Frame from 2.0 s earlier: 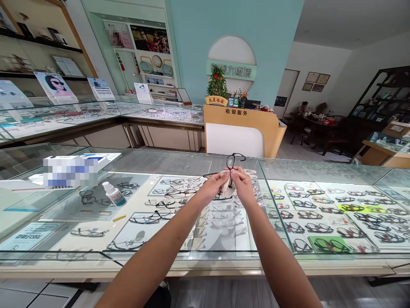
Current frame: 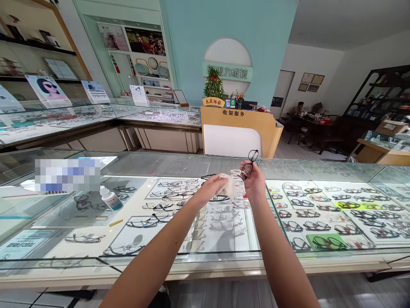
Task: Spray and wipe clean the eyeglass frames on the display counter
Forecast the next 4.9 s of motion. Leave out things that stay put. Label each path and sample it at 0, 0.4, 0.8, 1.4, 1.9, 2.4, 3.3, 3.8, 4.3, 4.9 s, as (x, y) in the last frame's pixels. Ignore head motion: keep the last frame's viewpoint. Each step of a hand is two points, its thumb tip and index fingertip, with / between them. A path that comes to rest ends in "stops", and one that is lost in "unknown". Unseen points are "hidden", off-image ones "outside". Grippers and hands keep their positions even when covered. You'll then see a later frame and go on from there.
black eyeglasses: (250, 164) (246, 164) (247, 164) (232, 169) (226, 168) (222, 173) (225, 169) (222, 170) (215, 202) (214, 208)
beige cleaning cloth: (227, 186) (237, 234) (242, 242) (241, 238) stops
left hand: (228, 176)/(225, 181) (243, 235)/(247, 227) (252, 232)/(249, 226) (220, 166)/(226, 168) (220, 167)/(224, 164) (215, 170)/(218, 162) (228, 175)/(226, 177) (225, 173)/(222, 174) (215, 203)/(214, 204) (215, 206)/(214, 207)
right hand: (252, 163)/(245, 164) (249, 164)/(242, 164) (251, 164)/(244, 165) (237, 171)/(231, 175) (232, 172)/(226, 176) (228, 175)/(224, 179) (227, 175)/(229, 173) (225, 176)/(226, 177) (242, 166)/(241, 180) (237, 169)/(239, 171)

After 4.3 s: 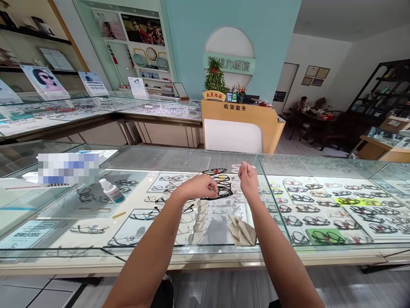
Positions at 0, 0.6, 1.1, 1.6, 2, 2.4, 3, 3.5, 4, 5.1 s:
black eyeglasses with yellow-accented temples: (224, 191) (224, 191) (222, 191) (222, 169) (222, 168) (223, 169) (221, 168) (228, 169) (221, 165) (215, 160)
left hand: (217, 198)/(216, 198) (216, 201)/(215, 201) (216, 193)/(217, 192) (224, 168)/(220, 170) (225, 170)/(220, 170) (225, 171)/(221, 172) (222, 172)/(218, 172) (228, 175)/(224, 174) (220, 164)/(217, 164) (219, 162)/(216, 163)
right hand: (244, 161)/(243, 175) (239, 164)/(241, 166) (238, 163)/(239, 164) (233, 168)/(233, 168) (226, 170)/(228, 173) (227, 170)/(228, 172) (242, 164)/(241, 162) (228, 169)/(228, 171) (234, 166)/(236, 171) (238, 165)/(243, 164)

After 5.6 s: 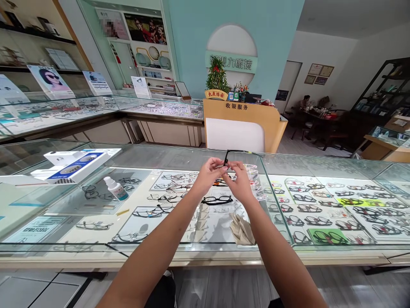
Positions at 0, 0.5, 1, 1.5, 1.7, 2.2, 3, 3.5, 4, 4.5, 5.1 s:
black eyeglasses with yellow-accented temples: (227, 163) (230, 162) (234, 166) (239, 163) (238, 163) (225, 165) (228, 165) (231, 164) (234, 165) (236, 164) (238, 164)
small white spray bottle: (116, 189) (116, 189) (109, 191) (152, 171) (186, 166) (205, 171) (214, 177) (205, 168) (110, 183) (104, 191) (104, 192)
left hand: (228, 167)/(221, 164) (221, 170)/(213, 166) (127, 187)/(106, 182) (156, 166)/(156, 170) (179, 150)/(192, 170) (203, 157)/(209, 177) (219, 167)/(213, 186) (204, 160)/(208, 176) (123, 183)/(112, 180) (116, 191)/(104, 189) (193, 207)/(193, 202)
right hand: (225, 174)/(224, 164) (228, 172)/(225, 165) (232, 169)/(228, 169) (237, 165)/(233, 166) (236, 165)/(232, 167) (226, 169)/(220, 173) (231, 166)/(223, 170) (234, 164)/(226, 167) (237, 164)/(230, 166) (240, 164)/(232, 166) (240, 163)/(234, 165)

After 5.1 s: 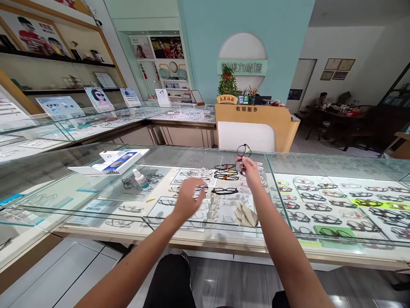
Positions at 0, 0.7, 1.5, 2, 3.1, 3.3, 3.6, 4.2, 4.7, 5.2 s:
black eyeglasses with yellow-accented temples: (241, 158) (240, 157) (230, 159) (224, 163) stops
beige cleaning cloth: (245, 214) (228, 203) (220, 160) (226, 158) (225, 161) stops
left hand: (203, 191)/(204, 187) (235, 198)/(239, 191) (219, 154)/(215, 158) (220, 155)/(219, 157) (220, 154)/(221, 161) (224, 160)/(223, 160) (221, 156)/(220, 162) (224, 159)/(221, 161) (223, 159)/(223, 159) (220, 155)/(222, 161)
right hand: (242, 157)/(238, 159) (241, 156)/(237, 159) (231, 160)/(227, 165) (226, 163)/(222, 168) (224, 165)/(219, 171) stops

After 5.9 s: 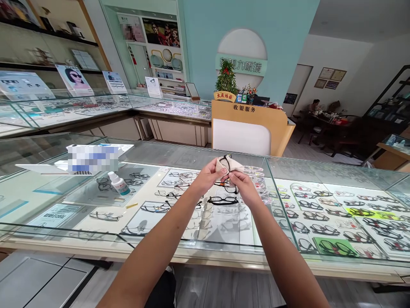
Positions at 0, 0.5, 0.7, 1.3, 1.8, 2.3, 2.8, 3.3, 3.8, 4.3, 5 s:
black eyeglasses with yellow-accented temples: (226, 173) (227, 172) (225, 174) (225, 174) (225, 174) (224, 174) (239, 165) stops
beige cleaning cloth: (228, 166) (229, 166) (226, 169) (225, 169) (225, 169) (225, 169) (233, 180) (233, 177) stops
left hand: (228, 169)/(226, 166) (227, 168)/(226, 167) (225, 163)/(223, 169) (222, 160)/(220, 170) (222, 160)/(221, 170) (221, 159)/(221, 169) (233, 170)/(232, 182) (241, 178)/(238, 171) (238, 175)/(237, 174) (235, 172)/(236, 175) (237, 172)/(236, 170)
right hand: (229, 173)/(223, 180) (229, 173)/(223, 181) (226, 175)/(220, 184) (226, 175)/(220, 184) (226, 175)/(220, 184) (225, 175)/(219, 183) (243, 166)/(236, 167) (239, 167)/(232, 169) stops

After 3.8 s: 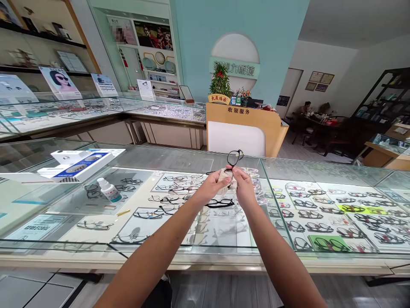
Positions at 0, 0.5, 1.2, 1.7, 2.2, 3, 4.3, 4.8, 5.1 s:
black eyeglasses with yellow-accented temples: (232, 168) (232, 168) (233, 168) (240, 164) (239, 165) (230, 174) (230, 121) (231, 124) (232, 124)
beige cleaning cloth: (227, 178) (227, 180) (226, 179) (215, 172) (185, 183) (135, 202) stops
left hand: (232, 177)/(231, 176) (230, 174)/(230, 177) (232, 174)/(231, 173) (212, 160)/(214, 169) unknown
right hand: (233, 169)/(227, 170) (234, 169)/(228, 168) (233, 169)/(226, 170) (243, 165)/(236, 166) (243, 167)/(236, 167) (237, 174)/(232, 179) (241, 131)/(255, 110) (243, 132)/(250, 116) (245, 133)/(253, 115)

